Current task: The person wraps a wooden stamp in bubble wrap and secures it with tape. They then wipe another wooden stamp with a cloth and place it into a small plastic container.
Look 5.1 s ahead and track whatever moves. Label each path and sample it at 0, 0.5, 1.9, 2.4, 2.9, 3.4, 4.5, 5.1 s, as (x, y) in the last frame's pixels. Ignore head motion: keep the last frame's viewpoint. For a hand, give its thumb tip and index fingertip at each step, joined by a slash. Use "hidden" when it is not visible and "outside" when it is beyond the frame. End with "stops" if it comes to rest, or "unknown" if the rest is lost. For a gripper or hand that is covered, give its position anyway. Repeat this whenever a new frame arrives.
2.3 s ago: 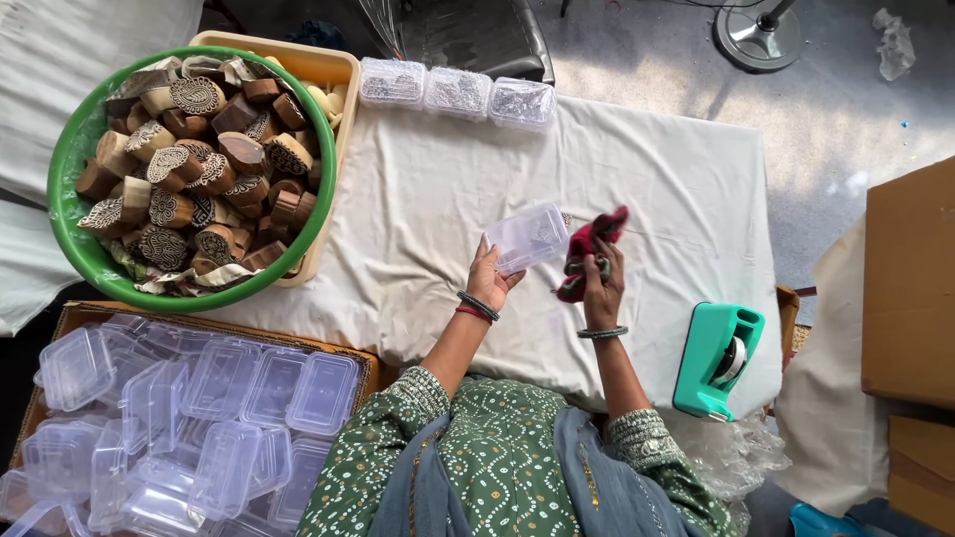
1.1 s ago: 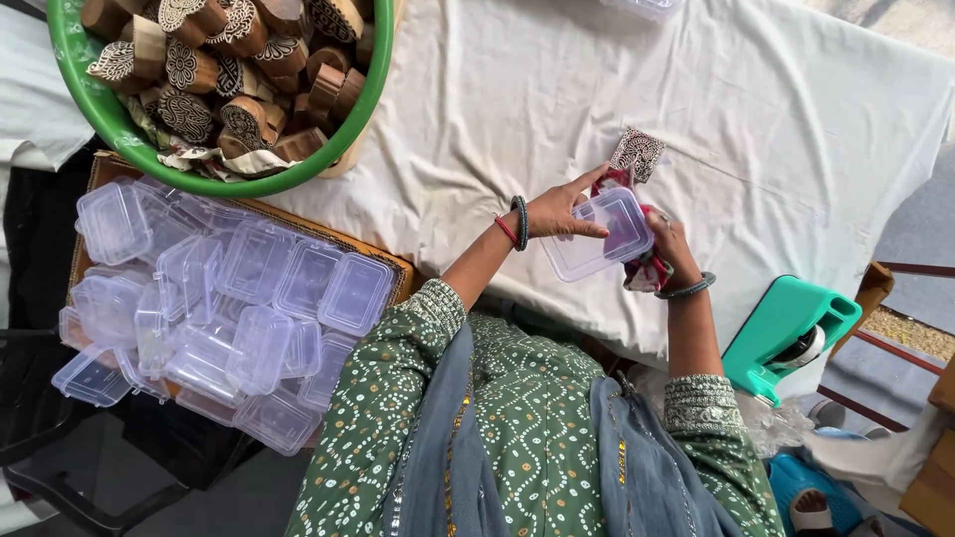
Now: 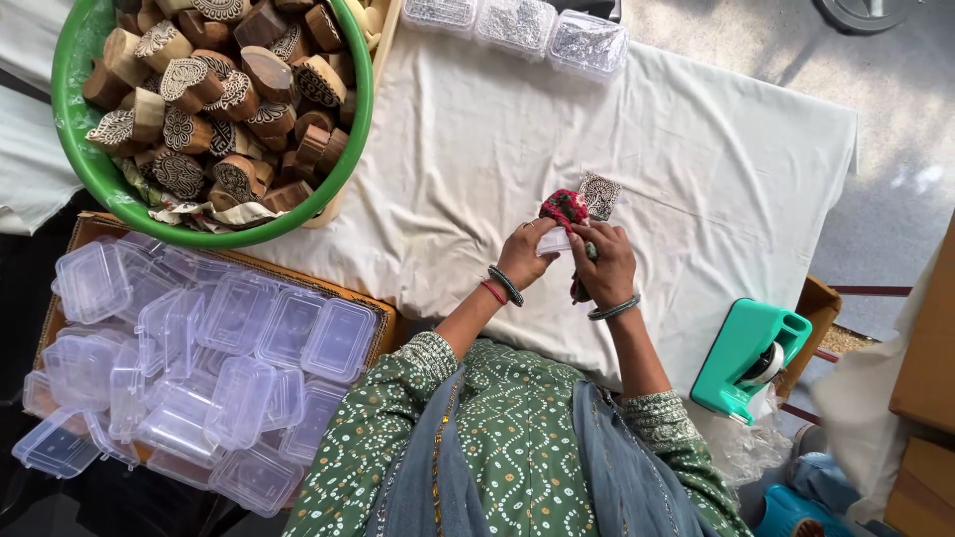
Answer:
clear plastic hinged container: (555, 239) (582, 217) (576, 253) (596, 268) (573, 252) (580, 254) (587, 243) (584, 239)
red patterned cloth: (570, 227) (653, 227) (684, 312) (684, 312) (684, 312) (672, 312) (606, 272) (595, 264)
left hand: (560, 255)/(562, 224) (571, 232)/(564, 204) (546, 227)/(565, 236) (538, 214)/(545, 207) (561, 223)/(575, 230) (566, 223)/(577, 231) (576, 234)/(588, 215) (577, 235)/(585, 220)
right hand: (576, 233)/(578, 227) (648, 215)/(644, 211) (620, 250)/(618, 234) (643, 261)/(657, 232) (652, 244)/(662, 214) (670, 274)/(665, 261) (601, 225)/(608, 203) (585, 226)/(588, 203)

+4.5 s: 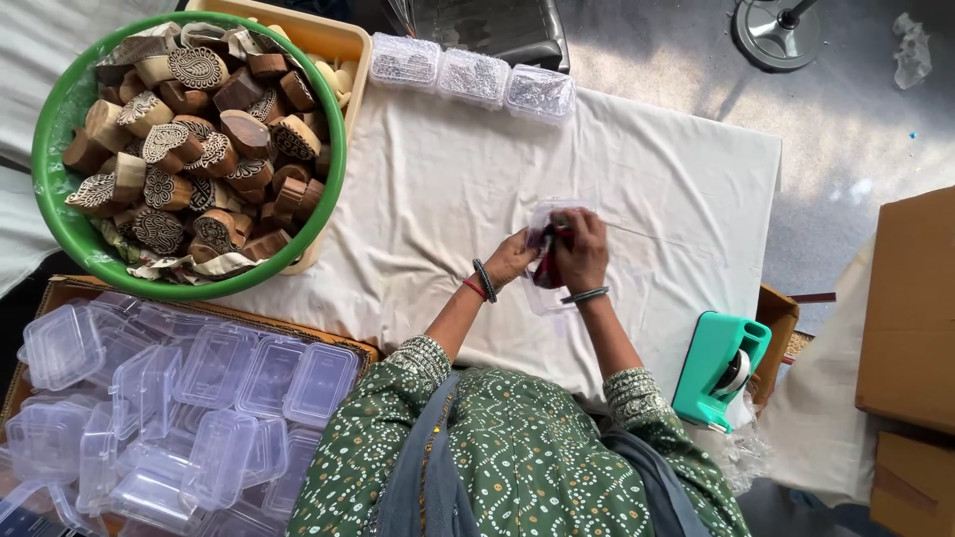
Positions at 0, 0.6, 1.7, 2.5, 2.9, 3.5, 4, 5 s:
clear plastic hinged container: (552, 254) (548, 248) (565, 225) (562, 220) (560, 214) (562, 227) (560, 220) (555, 212)
red patterned cloth: (554, 254) (543, 246) (555, 256) (535, 283) (569, 263) (557, 291) (585, 275) (556, 287)
left hand: (541, 246)/(552, 228) (541, 244)/(548, 232) (541, 219)/(552, 206) (540, 203)/(552, 199) (541, 200)/(551, 199) (527, 211)/(541, 210) (537, 198)/(549, 203) (527, 204)/(541, 209)
right hand: (562, 234)/(567, 212) (548, 235)/(548, 213) (551, 258)/(552, 237) (539, 278)/(526, 262) (550, 267)/(553, 247) (545, 266)/(533, 249) (563, 273)/(564, 238) (554, 265)/(546, 241)

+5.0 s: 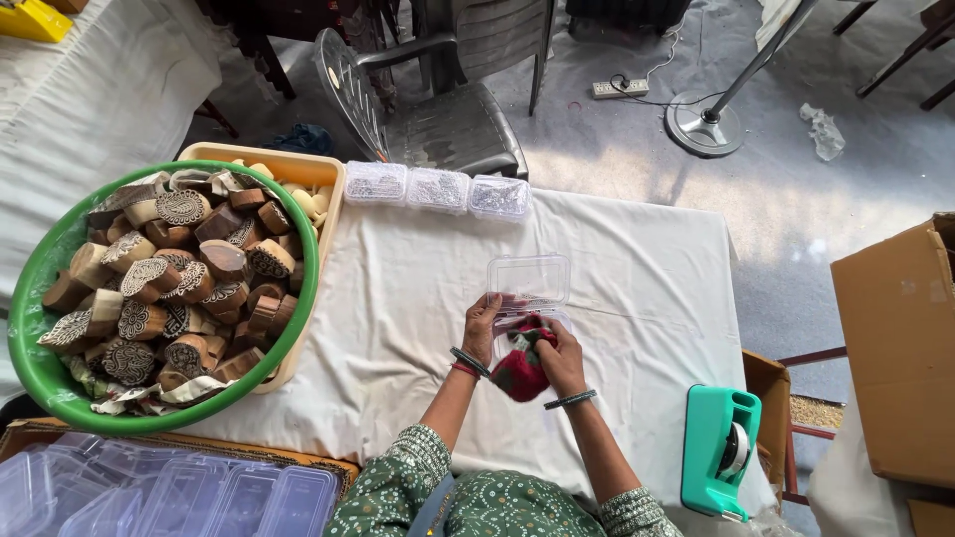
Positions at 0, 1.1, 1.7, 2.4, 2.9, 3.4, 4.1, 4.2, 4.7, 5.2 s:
clear plastic hinged container: (527, 298) (528, 303) (532, 298) (506, 306) (520, 294) (505, 287) (542, 319) (538, 328) (500, 317) (488, 313)
red patterned cloth: (522, 365) (507, 352) (509, 397) (544, 370) (561, 349) (517, 387) (559, 374) (574, 387) (622, 396) (622, 396)
left hand: (500, 294)/(514, 297) (501, 296)/(513, 299) (508, 298)/(516, 296) (471, 300)/(483, 302) (488, 291)/(501, 296) (477, 304)/(489, 301) (516, 304)/(514, 309) (510, 305)/(510, 310) (474, 299)/(473, 308) (459, 298)/(458, 311)
right hand: (533, 348)/(523, 326) (514, 356)/(508, 322) (511, 357)/(510, 351) (577, 323)/(565, 307) (591, 315)/(588, 298) (535, 372)/(536, 354) (592, 323)/(571, 319) (599, 336)/(581, 327) (574, 378)/(572, 354) (564, 513)/(547, 491)

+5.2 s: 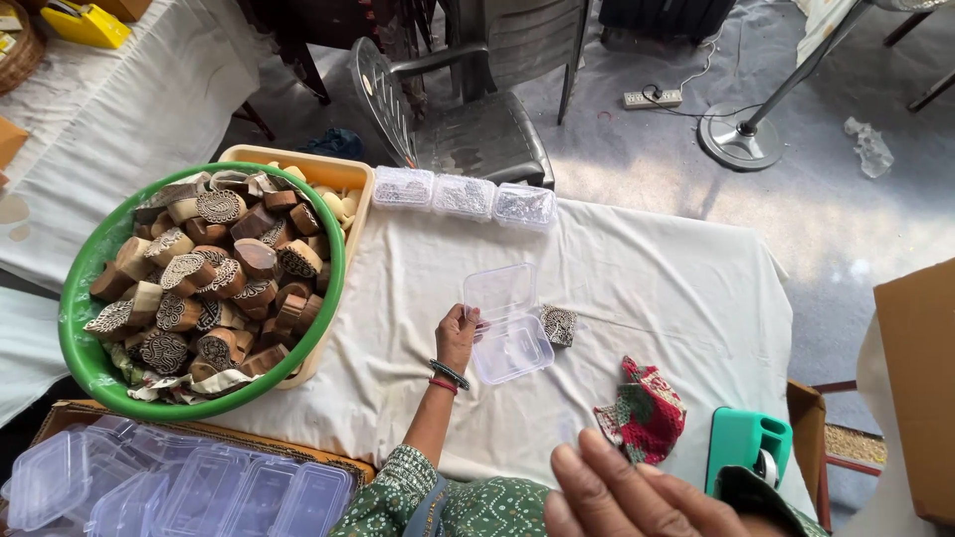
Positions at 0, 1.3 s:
clear plastic hinged container: (504, 324) (560, 326)
square carved wooden stamp: (557, 325) (603, 342)
left hand: (476, 307)/(475, 320) (533, 303)/(537, 308)
right hand: (573, 531)/(557, 508) (602, 370)/(625, 323)

